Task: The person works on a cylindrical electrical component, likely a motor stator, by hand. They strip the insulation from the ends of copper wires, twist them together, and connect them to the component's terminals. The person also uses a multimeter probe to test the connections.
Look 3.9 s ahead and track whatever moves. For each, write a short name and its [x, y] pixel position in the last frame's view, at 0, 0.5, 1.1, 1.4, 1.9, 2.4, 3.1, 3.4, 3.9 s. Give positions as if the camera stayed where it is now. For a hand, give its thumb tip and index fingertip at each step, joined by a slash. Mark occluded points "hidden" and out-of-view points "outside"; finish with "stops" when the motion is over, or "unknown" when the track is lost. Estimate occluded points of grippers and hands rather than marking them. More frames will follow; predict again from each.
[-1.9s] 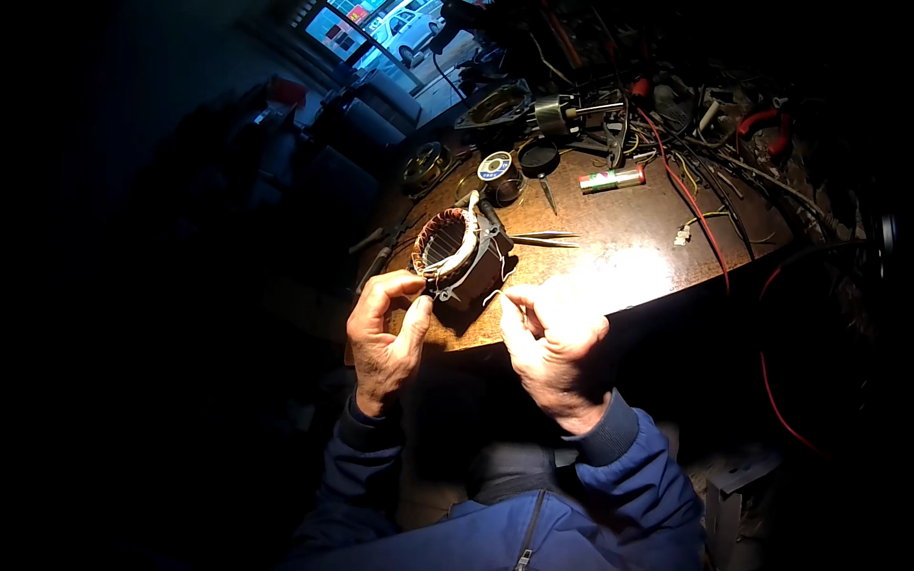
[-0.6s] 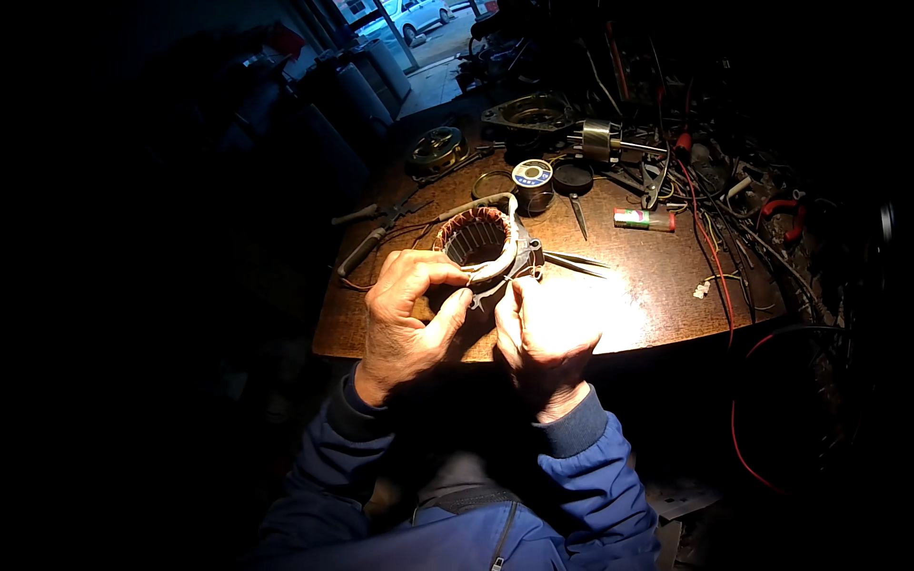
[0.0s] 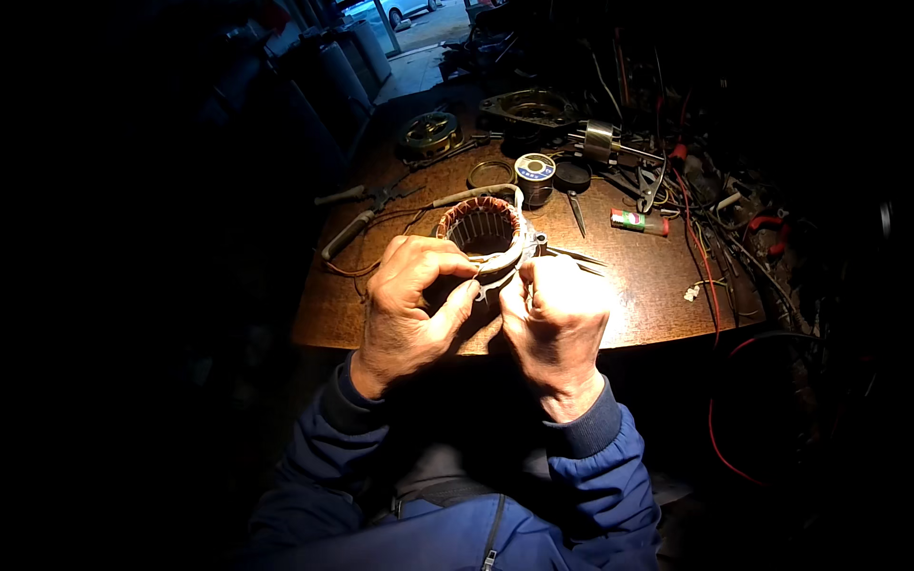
motor stator with copper windings: [484, 240] [492, 242] [508, 258] [516, 268] [518, 293] [509, 290] [492, 247] stops
white binding string with wire needle: [518, 274] [509, 277] [509, 284] [519, 283] [531, 290] [543, 298] [537, 313] [511, 333] [496, 351]
left hand: [469, 287]/[469, 268] [471, 290]/[472, 270] [494, 247]/[504, 235] [499, 259]/[513, 249] [490, 257]/[514, 236] [477, 256]/[487, 240] [501, 325]/[521, 262] [505, 357]/[523, 308] [481, 357]/[481, 345]
right hand: [517, 282]/[526, 281] [515, 279]/[520, 274] [523, 281]/[519, 267] [526, 284]/[525, 266] [539, 288]/[527, 268] [538, 306]/[544, 295] [536, 322]/[543, 310] [517, 346]/[521, 332] [503, 364]/[505, 350]

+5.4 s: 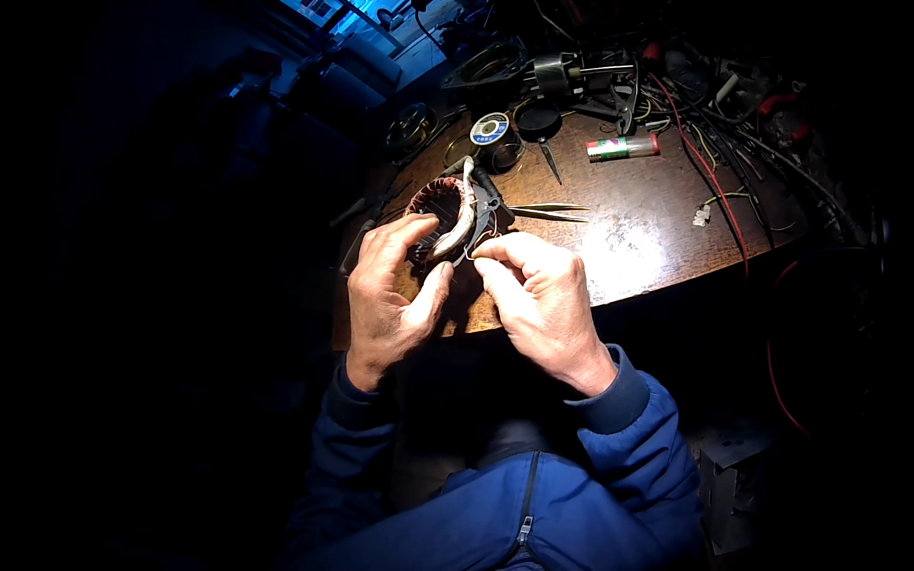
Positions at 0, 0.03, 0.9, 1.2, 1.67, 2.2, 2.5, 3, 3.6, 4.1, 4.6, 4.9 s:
motor stator with copper windings: [453, 221] [452, 221] [448, 217] [445, 215] [446, 215] [454, 216] [453, 216] [434, 202] [438, 199] [436, 201] [437, 204] [445, 214]
white binding string with wire needle: [478, 243] [478, 243] [474, 238] [472, 235] [466, 224] [483, 236] [484, 238] [462, 216] [447, 195] [452, 194] [450, 203] [470, 229]
left hand: [444, 268]/[433, 222] [445, 268]/[433, 222] [445, 265]/[436, 231] [441, 261]/[437, 228] [434, 241]/[431, 229] [468, 275]/[447, 215] [467, 276]/[452, 219] [429, 232]/[428, 179] [440, 234]/[429, 149] [442, 231]/[429, 148] [450, 234]/[433, 153] [466, 247]/[435, 171]
right hand: [484, 263]/[480, 257] [484, 263]/[479, 258] [494, 238]/[494, 233] [489, 238]/[490, 233] [482, 222]/[481, 222] [493, 233]/[494, 231] [493, 236]/[493, 232] [475, 215]/[471, 217] [454, 187]/[452, 188] [457, 184]/[454, 185] [462, 200]/[452, 192] [482, 224]/[475, 212]

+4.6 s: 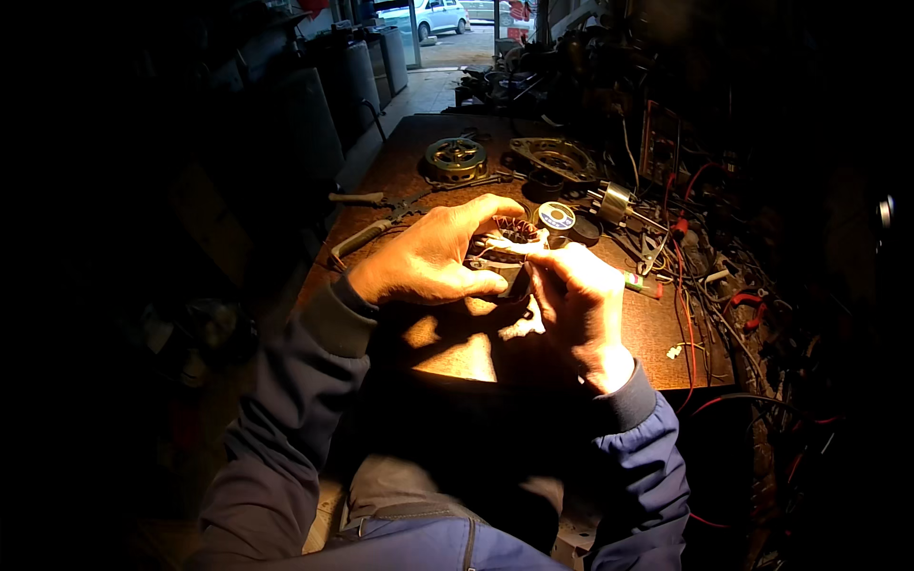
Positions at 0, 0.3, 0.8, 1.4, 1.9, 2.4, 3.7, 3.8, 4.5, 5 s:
motor stator with copper windings: [504, 254] [514, 268] [514, 276] [512, 291] [508, 282] [508, 282] [508, 282] [508, 282] [518, 274] [519, 271]
white binding string with wire needle: [521, 261] [521, 290] [522, 305] [521, 324] [530, 316] [532, 308] [550, 281] [554, 286] [616, 422] [581, 446]
left hand: [505, 286]/[526, 211] [511, 303]/[532, 230] [506, 257]/[523, 242] [511, 286]/[519, 286] [515, 261]/[502, 262] [486, 155]/[491, 173] [641, 170]/[643, 175] [625, 164]/[630, 163] [534, 310]/[537, 240] [531, 303]/[531, 265]
right hand: [532, 264]/[533, 255] [533, 292]/[535, 279] [529, 298]/[530, 296] [526, 308]/[530, 304] [534, 334]/[547, 311] [551, 407]/[565, 389] [563, 290]/[560, 274] [572, 288]/[569, 282] [693, 491]/[675, 514] [627, 485]/[622, 494]

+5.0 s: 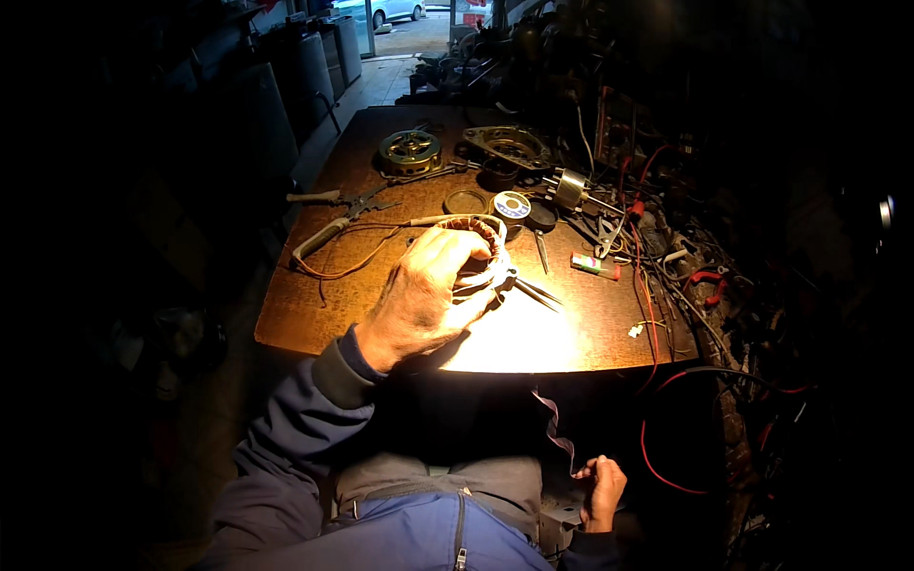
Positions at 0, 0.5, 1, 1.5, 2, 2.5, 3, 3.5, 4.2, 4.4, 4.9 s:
white binding string with wire needle: [553, 424] [473, 384] [463, 365] [481, 320] [473, 295] [481, 296] [485, 339] [493, 345] [486, 349] stops
left hand: [489, 292]/[487, 257] [489, 280]/[486, 269] [484, 281]/[486, 268] [483, 276]/[482, 269] [473, 269]/[469, 268] [473, 269]/[469, 266] [468, 287]/[472, 260] [474, 264]/[484, 247] [483, 269]/[478, 264] [489, 264]/[477, 258] [472, 261]/[462, 264]
right hand: [603, 458]/[599, 467] [517, 354]/[541, 331] [474, 319]/[484, 314] [468, 323]/[482, 314] [472, 301]/[483, 291] [485, 304]/[488, 302] [494, 305]/[493, 307] [493, 303]/[490, 303] [487, 306]/[487, 307] stops

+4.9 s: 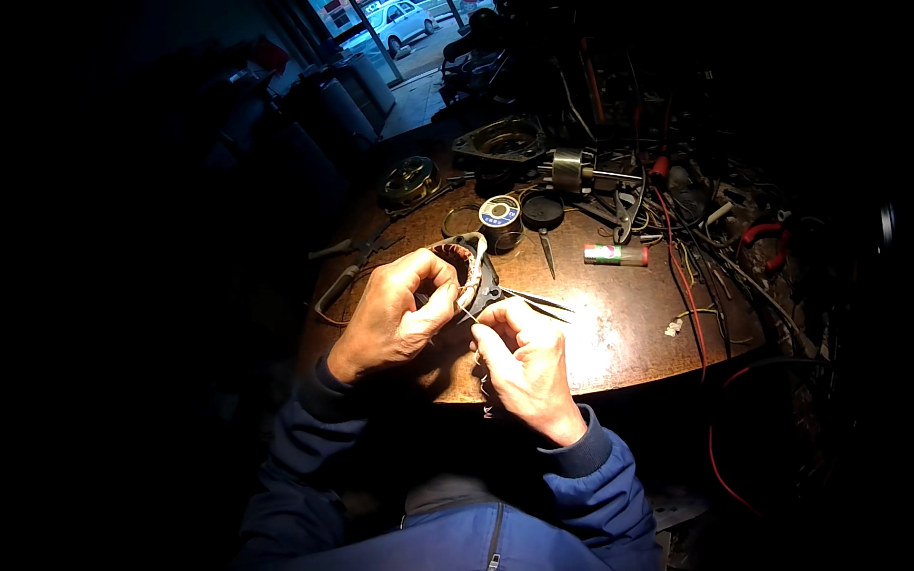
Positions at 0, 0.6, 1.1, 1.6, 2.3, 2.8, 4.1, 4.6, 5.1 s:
white binding string with wire needle: [481, 374] [471, 328] [469, 339] [466, 336] [463, 332] [460, 348] [485, 338] [477, 333] [486, 347]
left hand: [454, 288]/[447, 292] [465, 293]/[466, 274] [469, 310]/[474, 272] [478, 312]/[482, 289] [454, 300]/[449, 284] [458, 314]/[456, 298] [460, 325]/[460, 294] [462, 327]/[462, 297] [465, 326]/[460, 308]
right hand: [478, 330]/[480, 328] [479, 337]/[476, 327] [480, 347]/[477, 339] [481, 339]/[478, 328] [469, 348]/[470, 339] [464, 370]/[466, 360] [494, 351]/[494, 353] [480, 352]/[482, 351] [497, 365]/[499, 368]

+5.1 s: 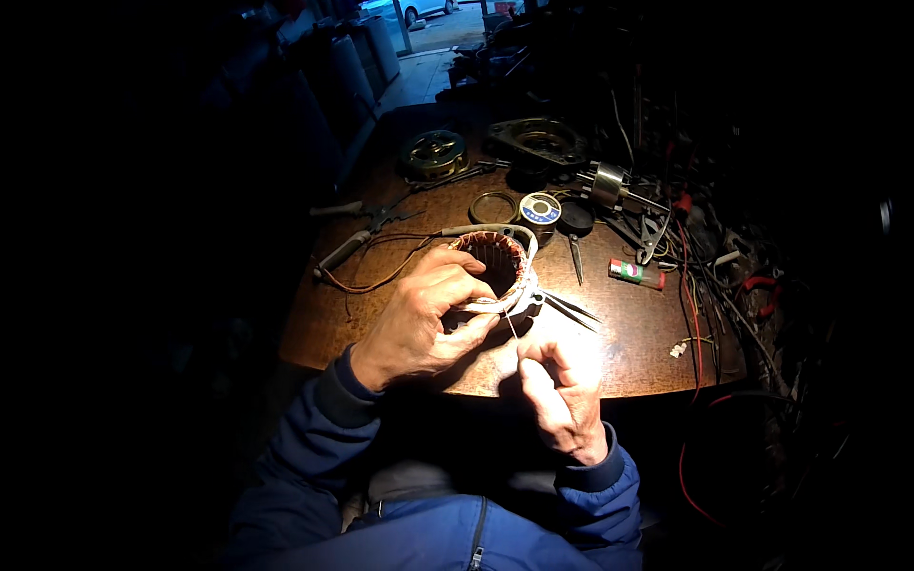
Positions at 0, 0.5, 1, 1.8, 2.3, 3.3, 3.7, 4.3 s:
motor stator with copper windings: [493, 278] [488, 276] [491, 278] [487, 278] [477, 269] [484, 289] stops
white binding string with wire needle: [514, 343] [516, 359] [537, 394] [506, 333] [493, 344] [526, 351] [578, 405] [563, 400]
left hand: [491, 318]/[490, 298] [496, 320]/[490, 305] [498, 319]/[493, 303] [491, 318]/[490, 301] [500, 316]/[491, 301] [494, 282]/[503, 290] [490, 270]/[495, 288] [487, 263]/[488, 284]
right hand: [523, 363]/[526, 366] [516, 287]/[526, 296] [547, 343]/[554, 351] [508, 358]/[506, 356] [493, 276]/[493, 279] [536, 338]/[532, 333] [582, 416]/[578, 410] [602, 480]/[601, 478]

